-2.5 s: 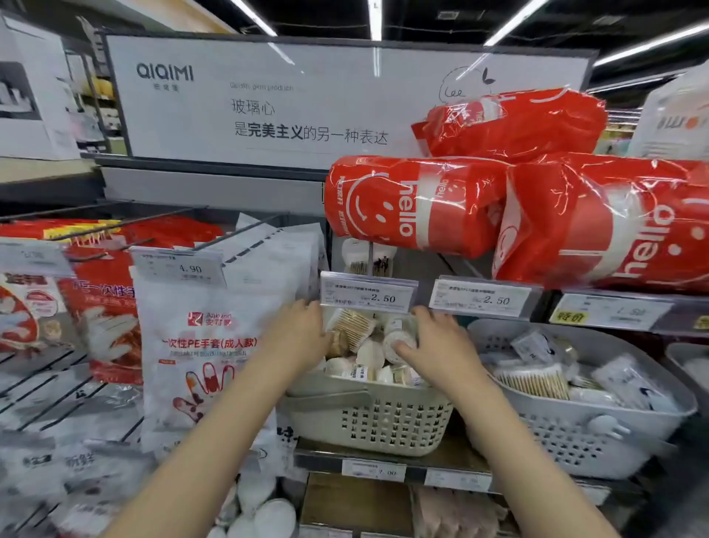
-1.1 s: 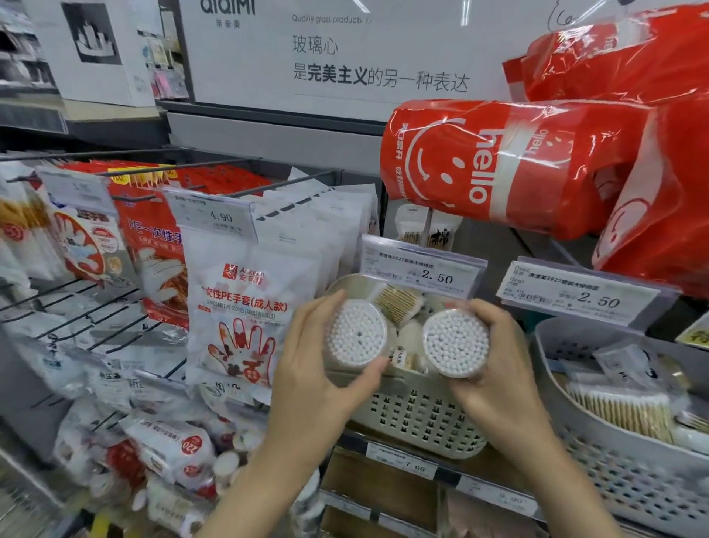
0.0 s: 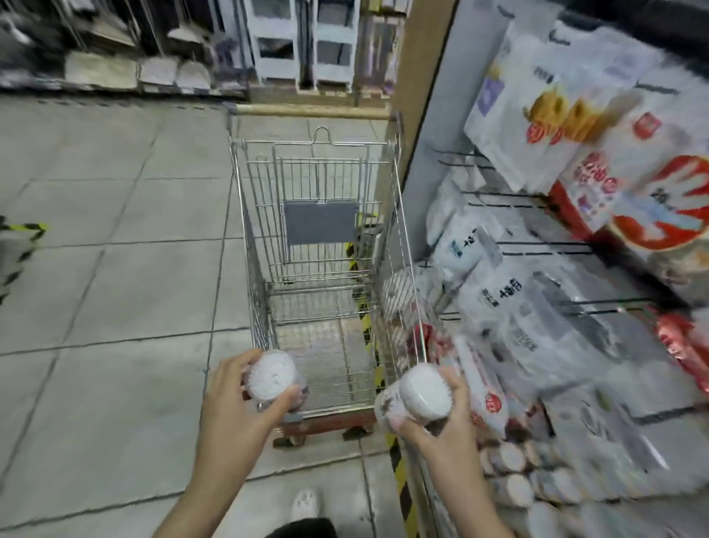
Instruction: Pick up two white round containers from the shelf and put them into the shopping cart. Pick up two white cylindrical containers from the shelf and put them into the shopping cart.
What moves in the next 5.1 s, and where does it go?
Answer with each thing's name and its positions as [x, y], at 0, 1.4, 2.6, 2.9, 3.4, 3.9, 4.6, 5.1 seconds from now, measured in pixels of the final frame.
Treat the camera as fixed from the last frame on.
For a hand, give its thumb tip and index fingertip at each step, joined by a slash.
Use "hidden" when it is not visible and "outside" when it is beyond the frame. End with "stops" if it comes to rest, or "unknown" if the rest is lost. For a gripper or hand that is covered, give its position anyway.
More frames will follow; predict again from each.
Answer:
round white cotton swab container: [415, 397] [307, 402] hidden hidden hidden hidden hidden hidden
left hand: [295, 392]/[265, 353] [279, 407]/[280, 396] [376, 368]/[382, 347] [600, 527]/[616, 483] unknown
right hand: [391, 422]/[423, 375] [315, 409]/[307, 399] [465, 429]/[466, 403] outside unknown

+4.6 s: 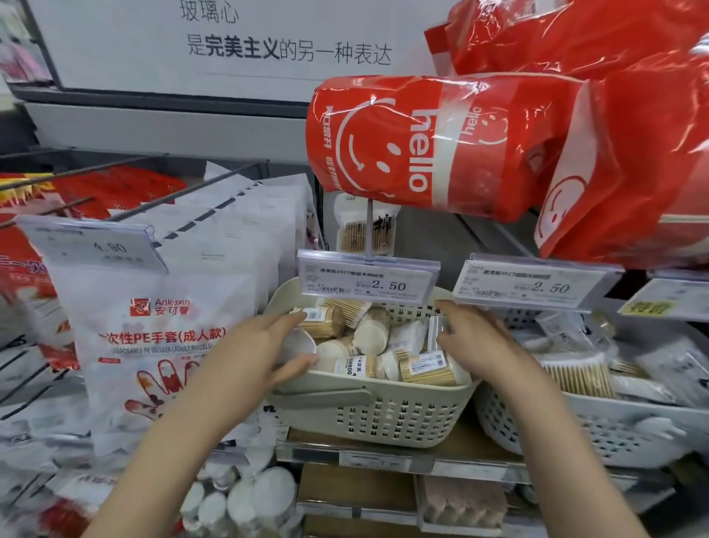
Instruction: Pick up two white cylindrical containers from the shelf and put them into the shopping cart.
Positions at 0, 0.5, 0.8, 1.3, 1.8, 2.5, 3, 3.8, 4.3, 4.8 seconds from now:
white cylindrical plastic container: [295, 346] [305, 333] [314, 331] [303, 432] outside outside outside outside outside outside
white cylindrical plastic container: [438, 333] [443, 326] [435, 313] [451, 424] outside outside outside outside outside outside
left hand: [322, 349]/[314, 301] [314, 319]/[301, 297] [316, 318]/[296, 292] [297, 437]/[272, 383] outside unknown
right hand: [440, 329]/[434, 298] [436, 325]/[435, 309] [438, 313]/[456, 318] [485, 440]/[451, 391] outside outside outside outside outside outside

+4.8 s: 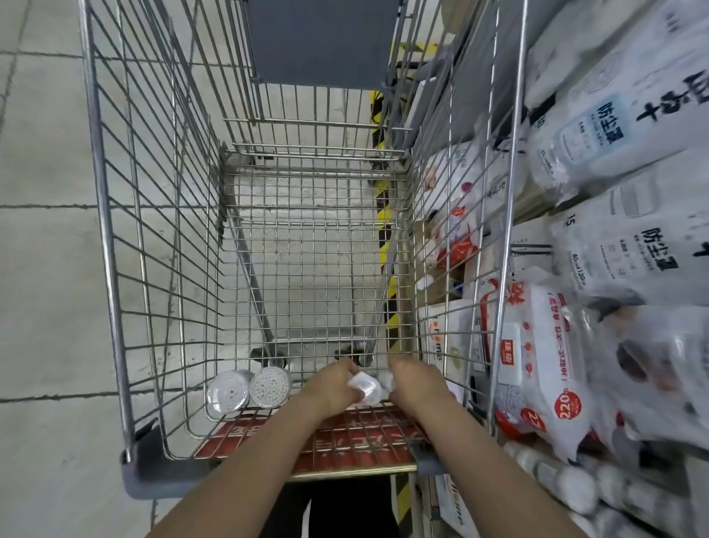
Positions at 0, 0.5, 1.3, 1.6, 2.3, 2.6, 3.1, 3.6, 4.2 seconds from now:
white cylindrical plastic container: [364, 388] [371, 387] [377, 427] stops
white cylindrical plastic container: [385, 383] [391, 381] outside hidden hidden hidden hidden hidden hidden
left hand: [362, 389]/[357, 368] [369, 387]/[360, 359] [307, 527]/[328, 467] unknown
right hand: [399, 383]/[393, 364] [394, 384]/[397, 358] outside unknown

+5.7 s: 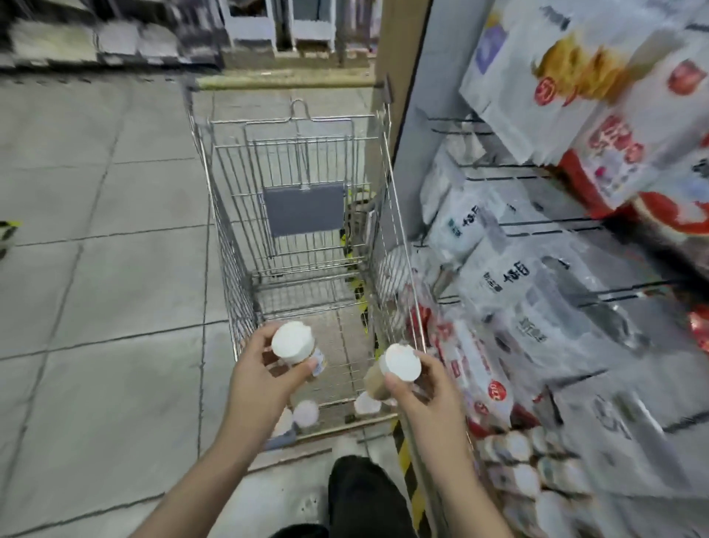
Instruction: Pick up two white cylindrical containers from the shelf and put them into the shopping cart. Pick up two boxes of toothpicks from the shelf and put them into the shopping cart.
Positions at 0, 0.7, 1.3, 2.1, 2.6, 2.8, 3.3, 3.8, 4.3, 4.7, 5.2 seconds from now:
small white-capped toothpick bottle: [298, 347] [326, 256] [339, 260] [346, 259] stops
small white-capped toothpick bottle: [393, 369] [360, 262] stops
left hand: [317, 366]/[298, 333] [338, 264]/[325, 254] [345, 264]/[337, 256] [348, 262]/[342, 256] [331, 274]/[327, 268] [305, 285]/[300, 281] [276, 352]/[280, 335] [370, 490]/[390, 492] outside unknown
right hand: [383, 377]/[398, 354] [351, 266]/[361, 259] [353, 261]/[363, 260] [357, 261]/[364, 257] [358, 273]/[362, 264] [345, 280]/[349, 270] [331, 360]/[332, 341] outside unknown

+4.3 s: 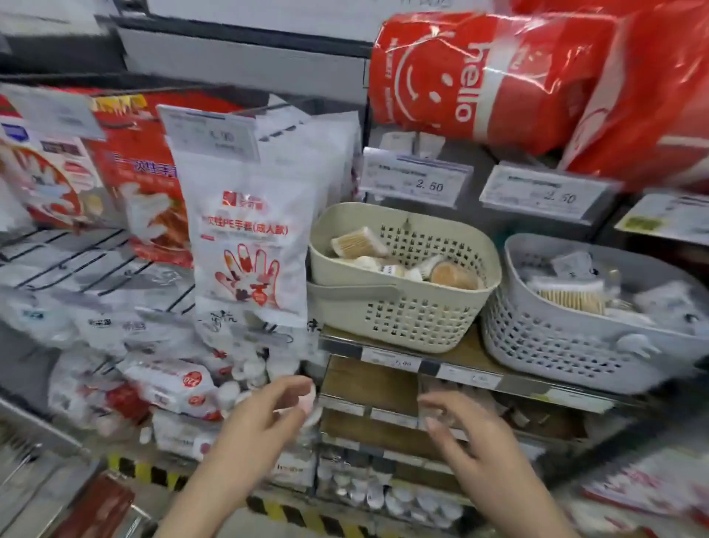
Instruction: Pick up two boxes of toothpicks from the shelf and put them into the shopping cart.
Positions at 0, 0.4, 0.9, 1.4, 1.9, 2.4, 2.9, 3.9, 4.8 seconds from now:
flat clear pack of wooden swabs: [359, 244] [359, 244] [376, 239] [377, 234] [365, 228] [244, 382] outside outside outside
flat clear pack of wooden swabs: [429, 266] [429, 266] [429, 266] [422, 262] [459, 237] [395, 379] [135, 527] outside [1, 510]
left hand: [308, 399]/[317, 381] [349, 282]/[365, 268] [380, 244]/[381, 232] [375, 215]/[366, 220] [352, 241]/[346, 222] [253, 404]/[227, 360] outside outside outside
right hand: [419, 414]/[409, 406] [479, 299]/[466, 289] [424, 240]/[430, 242] [419, 257]/[432, 251] [478, 226]/[485, 216] [411, 352]/[393, 351] [157, 478]/[133, 495] outside [7, 503]/[3, 499]

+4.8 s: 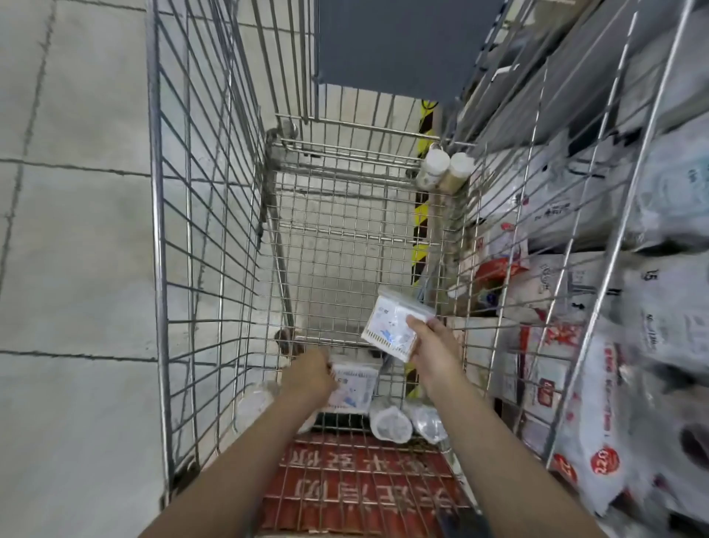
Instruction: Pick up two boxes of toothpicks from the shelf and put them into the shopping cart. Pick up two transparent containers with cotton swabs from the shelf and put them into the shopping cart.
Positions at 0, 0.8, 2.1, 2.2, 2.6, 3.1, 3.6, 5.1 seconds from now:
flat clear pack of wooden swabs: [348, 385] [346, 395] [347, 402] [347, 402] [347, 402] [347, 402] hidden hidden
flat clear pack of wooden swabs: [397, 324] [357, 340] [355, 341] [354, 344] [354, 344] [354, 344] hidden hidden
left hand: [335, 379]/[332, 372] [317, 382]/[317, 373] [325, 355]/[334, 340] [315, 354]/[322, 332] [243, 536]/[273, 476] unknown
right hand: [403, 321]/[407, 315] [368, 339]/[375, 330] [373, 360]/[377, 363] [378, 359]/[382, 353] outside unknown

